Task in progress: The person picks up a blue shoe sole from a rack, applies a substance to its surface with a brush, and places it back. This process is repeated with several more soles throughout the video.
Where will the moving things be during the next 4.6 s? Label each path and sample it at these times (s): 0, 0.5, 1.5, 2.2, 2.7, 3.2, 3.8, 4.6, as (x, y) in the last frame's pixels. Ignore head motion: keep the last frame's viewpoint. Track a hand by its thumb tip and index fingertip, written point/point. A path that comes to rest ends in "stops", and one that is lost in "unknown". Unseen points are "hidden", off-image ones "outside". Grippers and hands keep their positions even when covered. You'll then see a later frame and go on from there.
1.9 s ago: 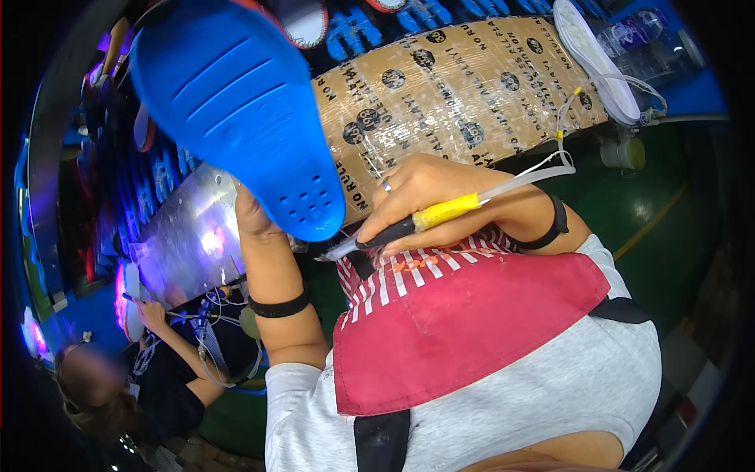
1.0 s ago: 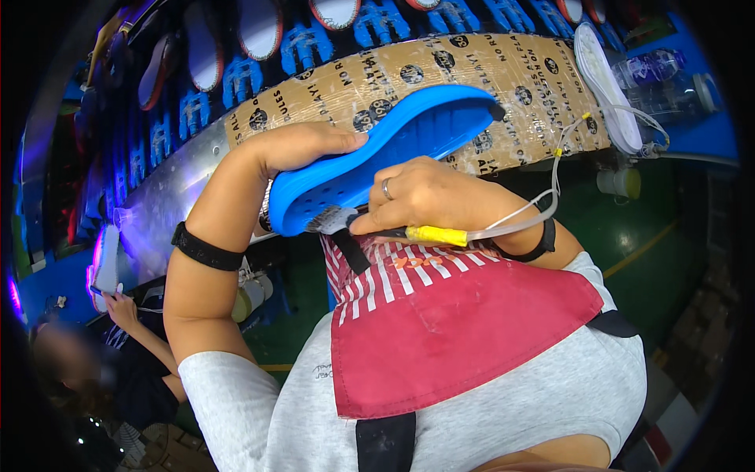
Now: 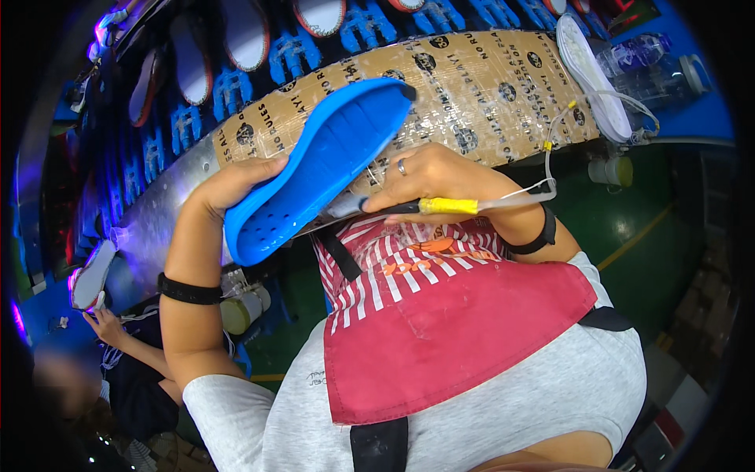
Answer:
blue shoe sole: (321, 165) (272, 165) hidden (262, 126) (231, 134) (203, 130) (313, 112) (338, 164)
black and yellow glue brush with tube: (401, 206) (423, 153) (319, 224) (341, 222) (367, 221) (373, 229) (372, 243) (383, 249)
left hand: (281, 156)/(299, 170) (239, 177)/(269, 139) unknown
right hand: (392, 219)/(370, 208) (409, 174)/(395, 143) (313, 211)/(301, 189) (325, 239)/(310, 221) (354, 252)/(328, 224) (360, 261)/(332, 240) (358, 252)/(336, 246) (388, 247)/(360, 251)

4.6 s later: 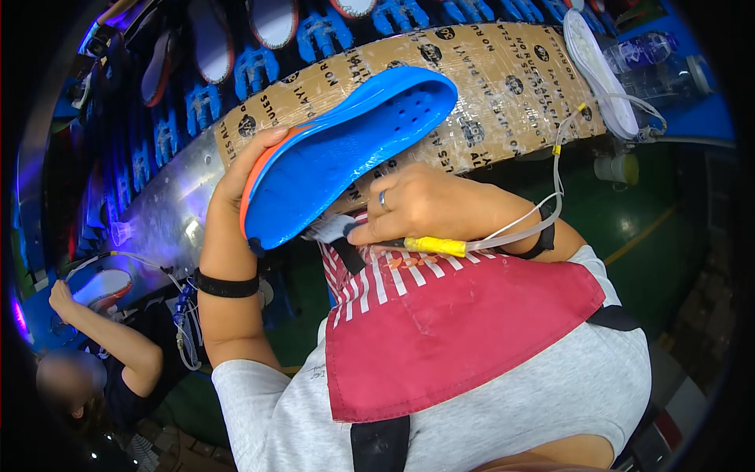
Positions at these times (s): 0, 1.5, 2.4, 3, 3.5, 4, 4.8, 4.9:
blue shoe sole: (342, 153) (268, 50) hidden hidden hidden hidden hidden hidden
black and yellow glue brush with tube: (387, 240) (474, 96) (488, 110) (491, 110) (482, 110) (496, 111) (411, 95) (405, 111)
left hand: (280, 128)/(311, 128) (184, 138)/(282, 69) unknown
right hand: (392, 237)/(364, 241) (455, 100)/(453, 78) (472, 110)/(467, 92) (476, 113)/(470, 95) (466, 117)/(461, 99) (485, 115)/(479, 96) (379, 99)/(378, 59) (371, 116)/(366, 77)

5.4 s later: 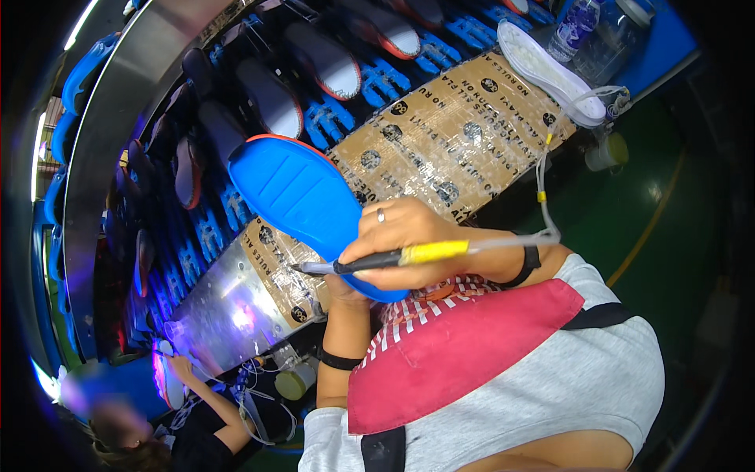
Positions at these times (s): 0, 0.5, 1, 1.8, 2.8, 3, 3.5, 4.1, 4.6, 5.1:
blue shoe sole: (316, 212) (285, 220) (258, 229) (358, 215) (336, 243) (308, 225) (305, 246) (327, 223) (306, 219) (275, 229)
black and yellow glue brush with tube: (380, 260) (376, 266) (373, 271) (397, 290) (397, 264) (404, 260) (398, 220) (329, 253) (334, 295) (353, 296)
left hand: (321, 238)/(348, 207) (295, 247)/(328, 206) (263, 257)/(291, 210) (321, 216)/(343, 225) (305, 245)/(321, 253) (284, 235)/(309, 229) (275, 278)/(313, 239) (297, 272)/(328, 224) (282, 276)/(310, 216) (268, 284)/(289, 218)
right hand: (362, 265)/(350, 250) (361, 282)/(345, 269) (363, 290)/(343, 277) (396, 306)/(371, 308) (395, 279)/(374, 275) (398, 279)/(379, 275) (389, 238)/(372, 219) (330, 249)/(318, 234) (337, 292)/(311, 278) (345, 309)/(323, 300)

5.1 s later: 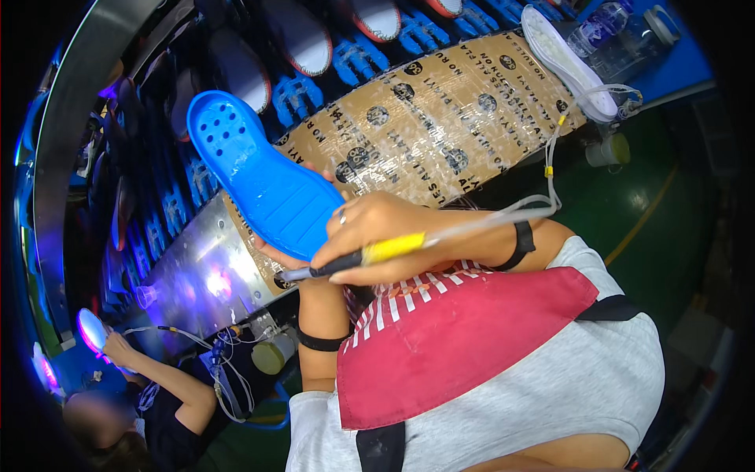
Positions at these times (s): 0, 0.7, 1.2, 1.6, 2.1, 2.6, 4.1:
blue shoe sole: (265, 179) (228, 182) (227, 167) (310, 172) (342, 193) (333, 188) (309, 188)
black and yellow glue brush with tube: (352, 258) (370, 255) (382, 262) (382, 265) (370, 283) (361, 285) (372, 199)
left hand: (253, 240)/(282, 168) (217, 251)/(249, 168) (203, 260)/(258, 165) (237, 193)/(299, 159) (277, 180)/(313, 170) (264, 176)/(306, 164) (268, 204)/(316, 175)
right hand: (341, 273)/(317, 261) (356, 279)/(329, 262) (374, 285)/(346, 273) (372, 286)/(349, 284) (370, 287)/(345, 289) (360, 286)/(335, 289) (360, 218)/(344, 195)

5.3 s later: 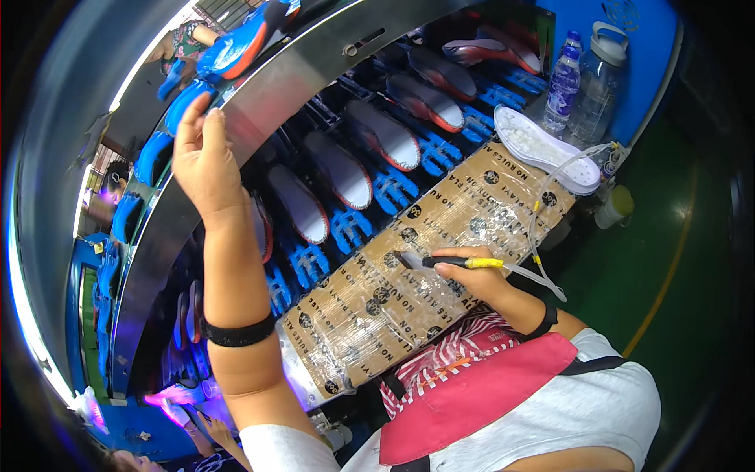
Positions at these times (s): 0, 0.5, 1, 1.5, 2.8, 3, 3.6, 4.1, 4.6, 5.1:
blue shoe sole: (186, 104) (186, 104) (186, 104) (179, 102) (324, 288) (334, 306) (345, 306) (353, 306) (331, 310) (307, 320)
black and yellow glue brush with tube: (451, 262) (452, 264) (454, 266) (458, 269) (458, 252) (411, 287) (382, 322) (374, 332) (383, 347) (382, 346)
left hand: (212, 104)/(209, 94) (179, 93)/(155, 82) (233, 46)/(185, 32) (164, 122)/(157, 121) (315, 311)/(356, 283) (328, 331)/(363, 296) unknown
right hand: (438, 270)/(433, 256) (441, 273)/(436, 259) (444, 275)/(437, 264) (447, 278)/(440, 264) (447, 257)/(441, 246) (401, 298)/(388, 286) (368, 339)/(354, 325) (364, 330)/(352, 321) (371, 359)/(358, 349) (372, 360)/(358, 348)

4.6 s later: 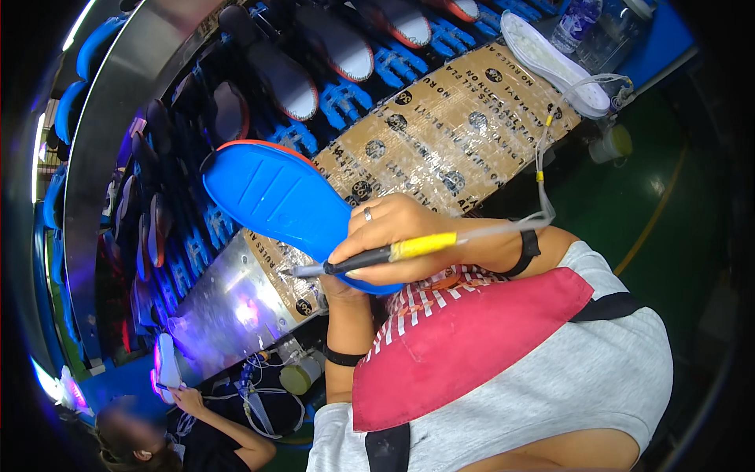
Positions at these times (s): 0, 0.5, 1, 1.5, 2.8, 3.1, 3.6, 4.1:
blue shoe sole: (301, 212) (271, 226) (244, 232) (320, 198) (305, 218) (272, 246) (317, 240) (313, 219)
black and yellow glue brush with tube: (372, 256) (369, 254) (377, 282) (389, 279) (397, 260) (396, 223) (384, 219) (329, 272)
left hand: (311, 248)/(339, 206) (279, 263)/(302, 206) (251, 262)/(279, 212) (290, 222)/(313, 208) (291, 233)/(315, 230) (238, 280)/(259, 227) (296, 274)/(334, 234) (298, 265)/(319, 218)
right hand: (355, 273)/(339, 258) (356, 274)/(338, 257) (372, 306)/(350, 293) (386, 297)/(360, 293) (390, 272)/(369, 269) (388, 244)/(370, 224) (363, 236)/(348, 218) (322, 267)/(308, 255)

